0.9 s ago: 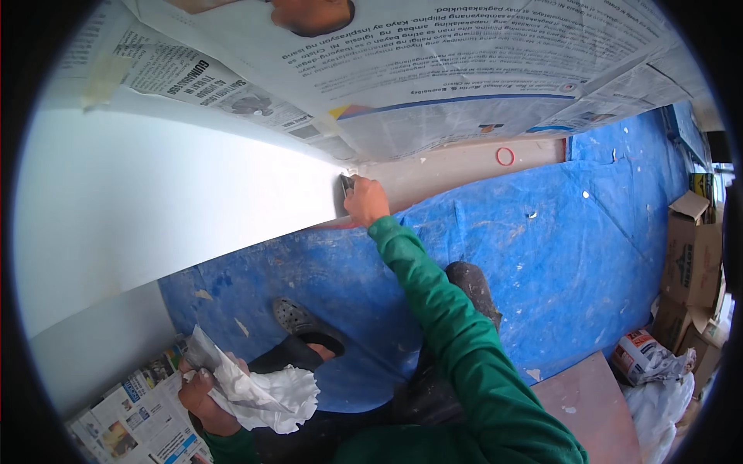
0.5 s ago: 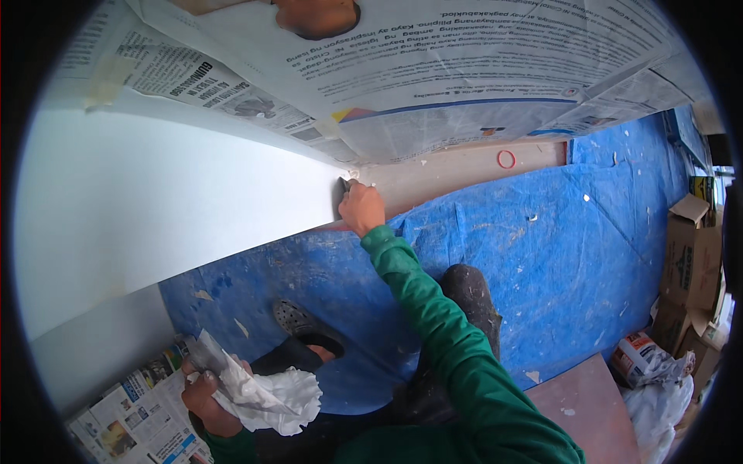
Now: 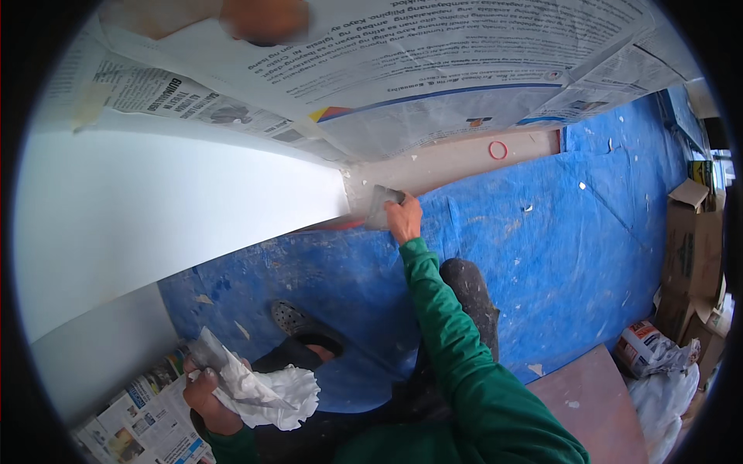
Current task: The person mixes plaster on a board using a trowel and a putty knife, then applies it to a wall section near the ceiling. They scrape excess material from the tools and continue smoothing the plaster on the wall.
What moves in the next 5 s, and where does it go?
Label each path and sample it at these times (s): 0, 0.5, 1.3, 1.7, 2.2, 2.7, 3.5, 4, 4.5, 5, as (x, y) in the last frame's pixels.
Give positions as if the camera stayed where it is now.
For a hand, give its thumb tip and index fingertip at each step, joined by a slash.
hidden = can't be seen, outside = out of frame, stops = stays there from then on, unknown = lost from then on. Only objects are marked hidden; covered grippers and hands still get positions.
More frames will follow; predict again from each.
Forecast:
flat metal scraper blade: (383, 206) (346, 207) (355, 199) (336, 194) (326, 202) (323, 211) (394, 220) (341, 192) (341, 187) (340, 185)
crumpled white paper: (272, 394) (276, 401) (281, 400) (283, 402) (284, 401) (287, 405) (293, 411) stops
plaster-smeared putty knife: (206, 351) (208, 359) (211, 362) (216, 367) (220, 360) (225, 370) (248, 373) (244, 381) stops
left hand: (201, 371)/(201, 350) (204, 381)/(206, 351) (210, 375)/(216, 364) (211, 375)/(211, 366) (218, 385)/(215, 358) (223, 380)/(225, 378) (235, 387)/(240, 378) (234, 397)/(230, 379) (239, 397)/(225, 364) (241, 398)/(226, 364)
right hand: (387, 199)/(390, 191) (350, 215)/(353, 209) (355, 200)/(361, 196) (338, 197)/(347, 190) (335, 189)/(329, 189) (330, 195)/(326, 195) (404, 217)/(404, 213) (343, 197)/(349, 190) (345, 200)/(348, 187) (341, 193)/(346, 185)

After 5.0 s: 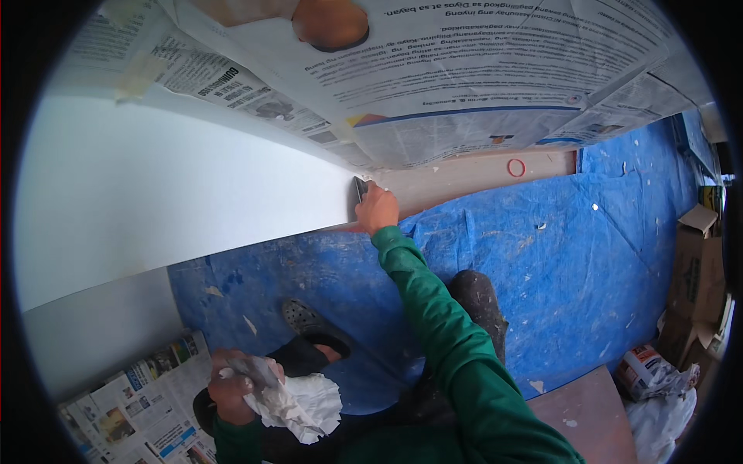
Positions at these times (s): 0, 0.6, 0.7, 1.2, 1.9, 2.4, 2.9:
flat metal scraper blade: (360, 190) (374, 200) (365, 196) (389, 202) (384, 196) (417, 190) (459, 180)
left hand: (247, 388)/(236, 353) (248, 386)/(242, 367) stops
right hand: (361, 198)/(366, 191) (378, 205)/(384, 200) (366, 201)/(373, 197) (389, 200)/(398, 193) (381, 196)/(390, 192) (416, 191)/(422, 192) (460, 179)/(465, 179)

